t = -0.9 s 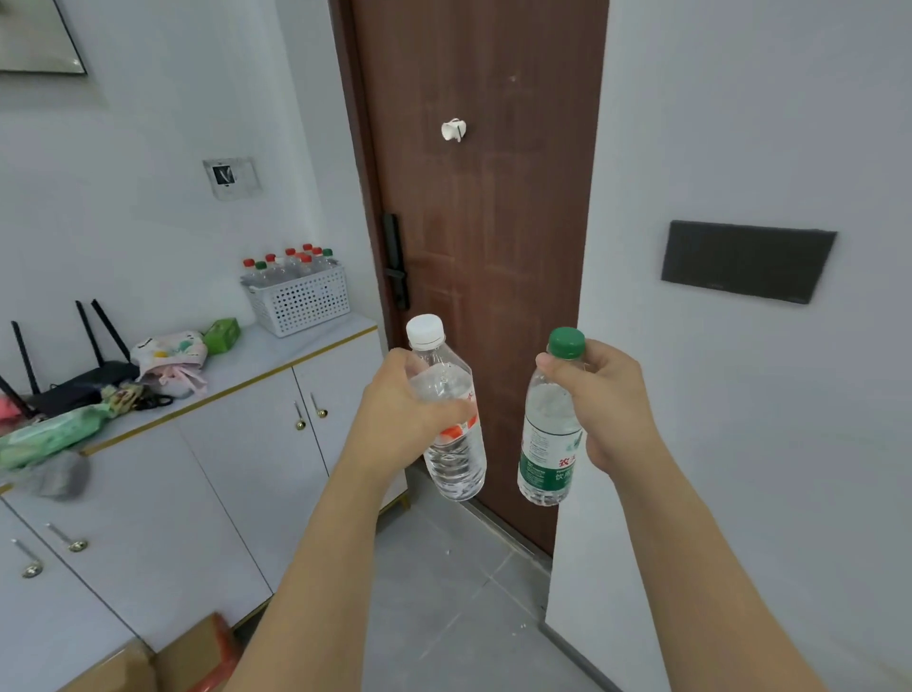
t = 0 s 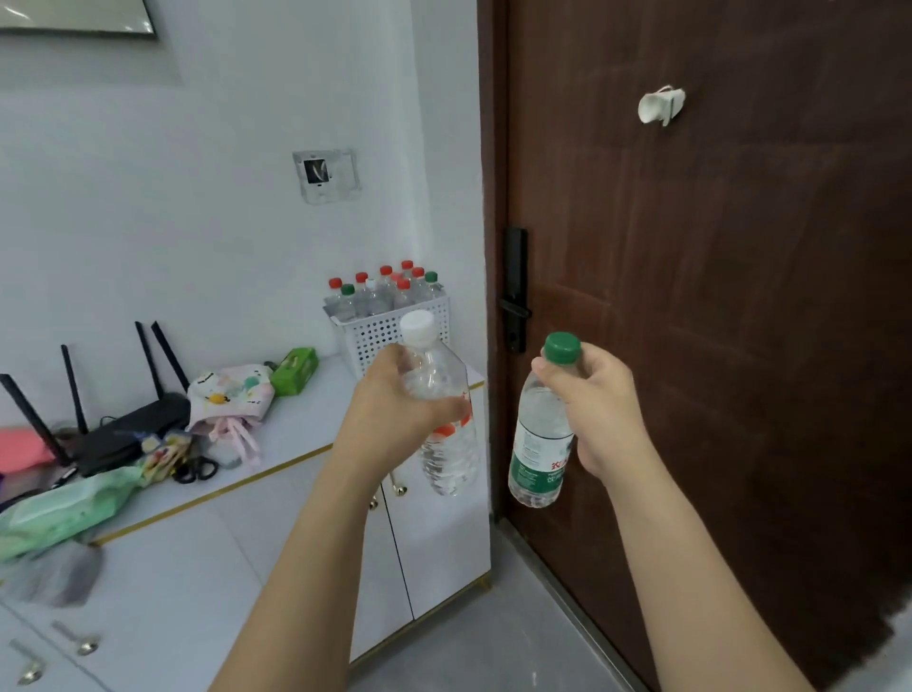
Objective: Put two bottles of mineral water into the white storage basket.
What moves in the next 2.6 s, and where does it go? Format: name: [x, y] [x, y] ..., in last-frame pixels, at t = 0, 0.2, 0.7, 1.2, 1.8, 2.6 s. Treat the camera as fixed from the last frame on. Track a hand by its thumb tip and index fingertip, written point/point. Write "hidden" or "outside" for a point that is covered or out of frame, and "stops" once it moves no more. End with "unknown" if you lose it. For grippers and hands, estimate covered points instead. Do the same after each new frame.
white-capped water bottle with red label: [437, 405] [394, 353] [315, 254] [331, 259] [355, 315] [357, 315]
green-capped water bottle with green label: [544, 424] [479, 361] [387, 262] [374, 258] [377, 304] [378, 304]
left hand: [467, 408]/[425, 362] [416, 350]/[387, 313] [332, 255]/[306, 238] [342, 249]/[317, 239] [365, 312]/[354, 302] [366, 312]/[354, 303]
right hand: [534, 360]/[539, 353] [471, 309]/[475, 302] [395, 231]/[397, 223] [370, 235]/[375, 227] [367, 291]/[375, 288] [367, 294]/[376, 282]

